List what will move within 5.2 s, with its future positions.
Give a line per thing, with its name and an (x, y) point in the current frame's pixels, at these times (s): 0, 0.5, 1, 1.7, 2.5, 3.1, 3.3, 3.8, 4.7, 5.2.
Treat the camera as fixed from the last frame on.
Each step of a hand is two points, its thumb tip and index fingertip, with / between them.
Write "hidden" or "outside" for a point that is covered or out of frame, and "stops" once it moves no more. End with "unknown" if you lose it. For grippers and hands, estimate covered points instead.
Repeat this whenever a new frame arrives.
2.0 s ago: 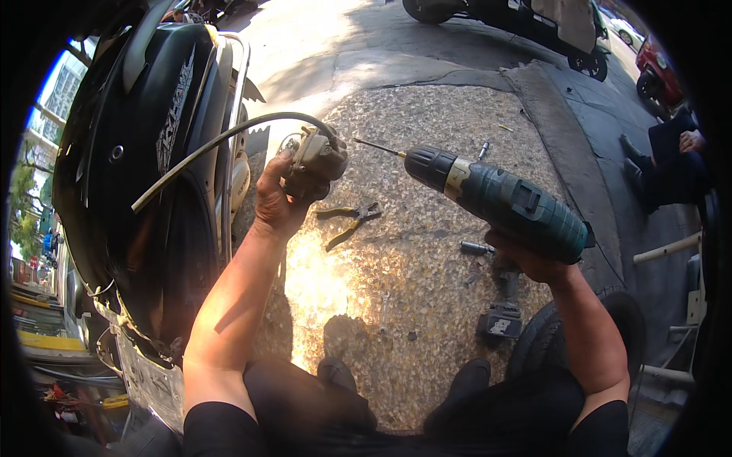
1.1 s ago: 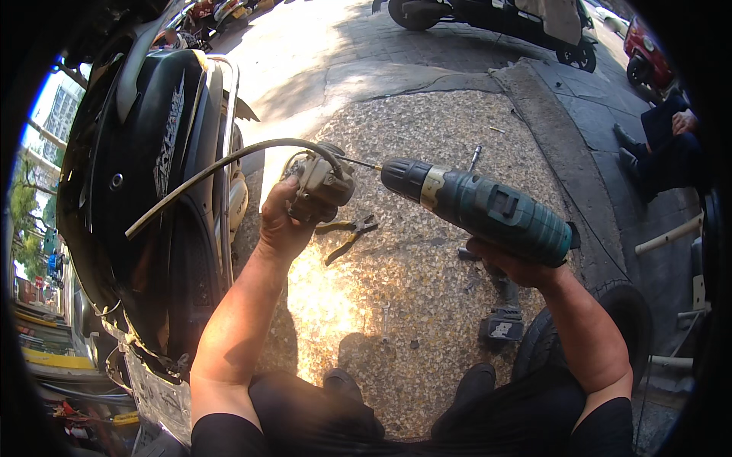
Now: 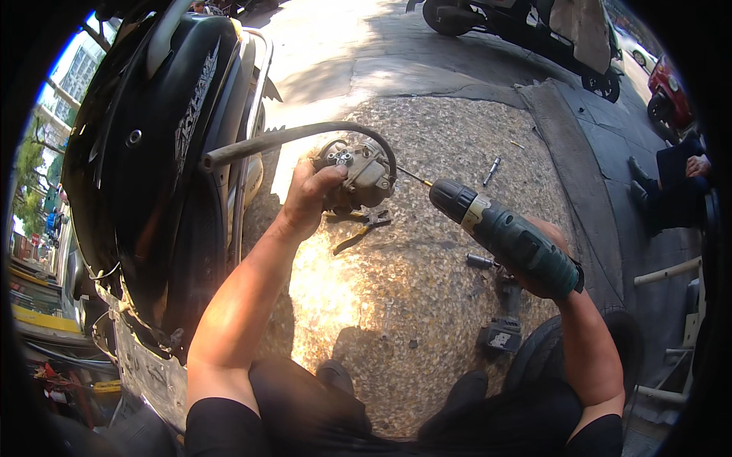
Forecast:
metal carburetor with rubber hose: (360, 174) (360, 173) (352, 174) (329, 165) (340, 174) (344, 188) (345, 187) (349, 189) (350, 193) (349, 200)
teal cordless drill: (509, 236) (517, 227) (509, 220) (494, 221) (476, 260) (478, 270) (482, 266) stops
left hand: (346, 169)/(364, 157) (342, 169)/(361, 154) (334, 165)/(360, 163) (293, 155)/(318, 154) (311, 157)/(339, 160) (323, 164)/(350, 169) (322, 162)/(348, 166) (330, 163)/(352, 175) (332, 167)/(352, 177) (336, 170)/(352, 184)
right hand: (502, 259)/(503, 239) (496, 265)/(497, 246) (489, 262)/(491, 234) (481, 260)/(479, 231) (500, 245)/(492, 221) (500, 250)/(490, 230) (501, 258)/(494, 233) (501, 259)/(500, 238) (498, 265)/(495, 237) (495, 269)/(490, 237)

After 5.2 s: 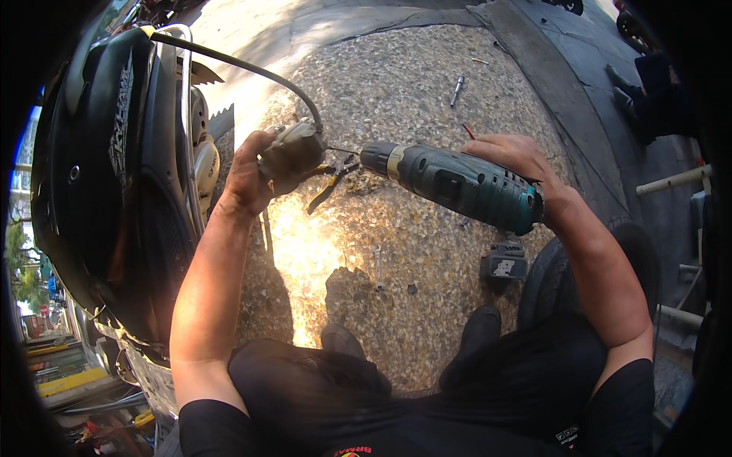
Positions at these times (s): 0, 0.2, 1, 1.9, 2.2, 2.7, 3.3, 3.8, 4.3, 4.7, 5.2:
metal carburetor with rubber hose: (293, 153) (295, 156) (304, 152) (289, 136) (292, 134) (285, 122) (303, 142) (338, 202) (350, 220) (353, 227) (352, 239)
teal cordless drill: (453, 184) (450, 188) (445, 184) (450, 158) (453, 169) (456, 151) (479, 141) (454, 252) (460, 258) stops
left hand: (269, 126)/(293, 135) (276, 132)/(301, 142) (278, 133)/(293, 146) (255, 128)/(279, 127) (253, 127)/(285, 126) (240, 125)/(275, 107) (270, 131)/(292, 131) (324, 180)/(328, 191) (338, 201)/(338, 207) (351, 228)/(351, 228) (359, 244)/(356, 245)
right hand: (475, 189)/(459, 153) (474, 197)/(456, 161) (453, 207)/(440, 179) (443, 203)/(432, 188) (441, 217)/(435, 196) (455, 200)/(444, 188) (470, 181)/(462, 165) (475, 243)/(468, 233) (482, 260)/(475, 248) (483, 265)/(474, 251) (480, 259)/(472, 248)

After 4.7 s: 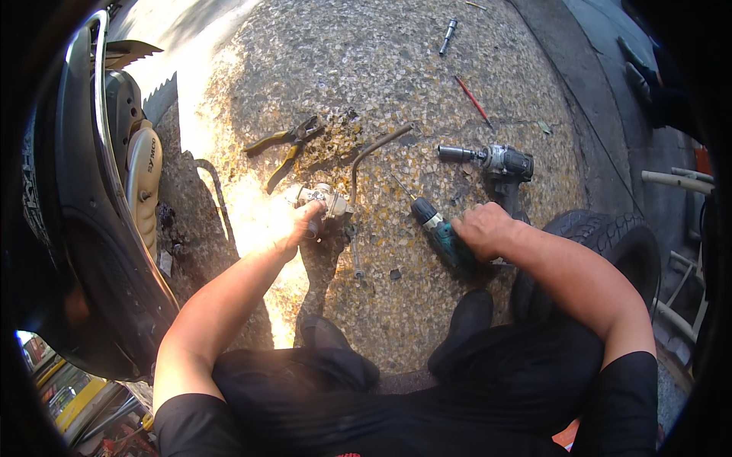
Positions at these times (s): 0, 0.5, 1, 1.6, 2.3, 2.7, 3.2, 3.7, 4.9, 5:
metal carburetor with rubber hose: (323, 205) (322, 216) (323, 224) (323, 227) (323, 224) (323, 224) (323, 224) hidden hidden hidden
left hand: (320, 208)/(319, 207) (330, 227)/(328, 224) (332, 239)/(316, 219) (302, 216)/(282, 192) (238, 257)/(229, 251) outside outside outside outside outside
right hand: (477, 248)/(466, 231) (474, 242)/(464, 228) (475, 247)/(467, 231) (475, 240)/(466, 222) (518, 253)/(517, 221) (547, 437)/(553, 373) outside outside outside outside

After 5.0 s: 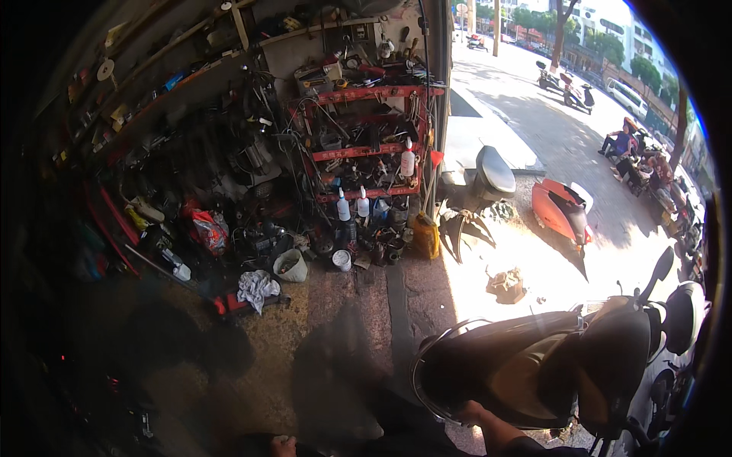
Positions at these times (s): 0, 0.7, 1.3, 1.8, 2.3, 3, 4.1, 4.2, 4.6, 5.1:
pliers with orange and black handles: hidden hidden hidden hidden hidden hidden hidden hidden (465, 125) (497, 196)
left hand: (289, 437)/(282, 438) (281, 310)/(279, 314) (343, 175)/(340, 174) (374, 135)/(371, 136) (384, 80)/(376, 78) (370, 83)/(365, 83) (395, 88)/(385, 77) (395, 88)/(387, 78) (383, 87)/(377, 84) (396, 80)/(391, 78)
right hand: (450, 417)/(455, 415) (436, 327)/(442, 328) (448, 317)/(450, 315) (469, 271)/(473, 281) (493, 286)/(492, 293) (475, 199)/(476, 204) (411, 148)/(408, 147) (418, 142)/(416, 139) (471, 122)/(468, 124) (490, 191)/(487, 194)

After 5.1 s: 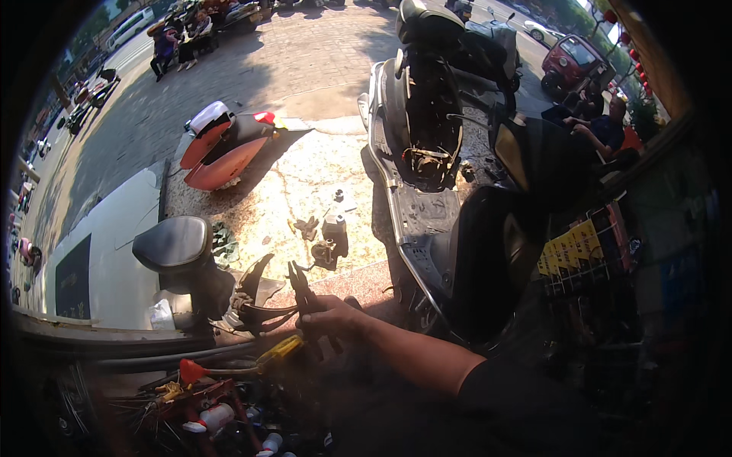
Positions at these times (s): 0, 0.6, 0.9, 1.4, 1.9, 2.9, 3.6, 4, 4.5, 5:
metal carburetor with rubber hose: hidden hidden (468, 171) (468, 171) (468, 171) (468, 171) (465, 172) (464, 154) (465, 148) (467, 149)
pliers with orange and black handles: (307, 303) (550, 334) (586, 325) (592, 285) (567, 201) (524, 165) (475, 189) (474, 176) (472, 165) (473, 165)
left hand: outside (341, 358)/(332, 352) (508, 311)/(504, 305) (555, 263)/(549, 260) (540, 236)/(533, 236) (506, 155)/(497, 155) (463, 172)/(455, 168) (458, 153)/(455, 155) (456, 145)/(456, 147) (459, 147)/(458, 149)
right hand: (302, 319)/(300, 319) (551, 345)/(542, 334) (585, 340)/(579, 327) (592, 295)/(587, 285) (570, 212)/(564, 205) (529, 169)/(522, 169) (480, 194)/(475, 192) (479, 184)/(475, 181) (478, 175)/(473, 171) (479, 173)/(474, 171)

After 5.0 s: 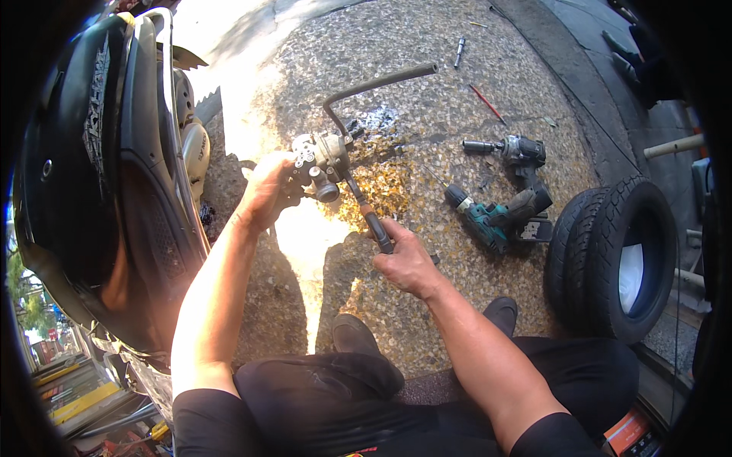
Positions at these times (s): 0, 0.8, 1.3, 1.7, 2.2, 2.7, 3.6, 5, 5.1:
metal carburetor with rubber hose: (317, 163) (328, 156) (334, 151) (325, 151) (339, 144) (322, 139) (331, 133) (328, 132) (324, 135)
pliers with orange and black handles: (368, 213) (376, 206) (382, 202) (379, 199) (384, 190) (382, 180) (379, 172) (390, 161) (386, 159)
left hand: (290, 158)/(297, 163) (298, 156)/(308, 160) (301, 144)/(312, 153) (291, 142)/(306, 151) (311, 124)/(324, 131) (289, 128)/(315, 127) (304, 128)/(308, 124) (291, 118)/(309, 113) (288, 118)/(305, 112)
right hand: (377, 258)/(372, 235) (386, 250)/(387, 236) (384, 246)/(391, 234) (391, 246)/(391, 231) (389, 238)/(398, 224) (397, 227)/(400, 215) (388, 231)/(391, 180) (405, 219)/(415, 214) (405, 218)/(413, 212)

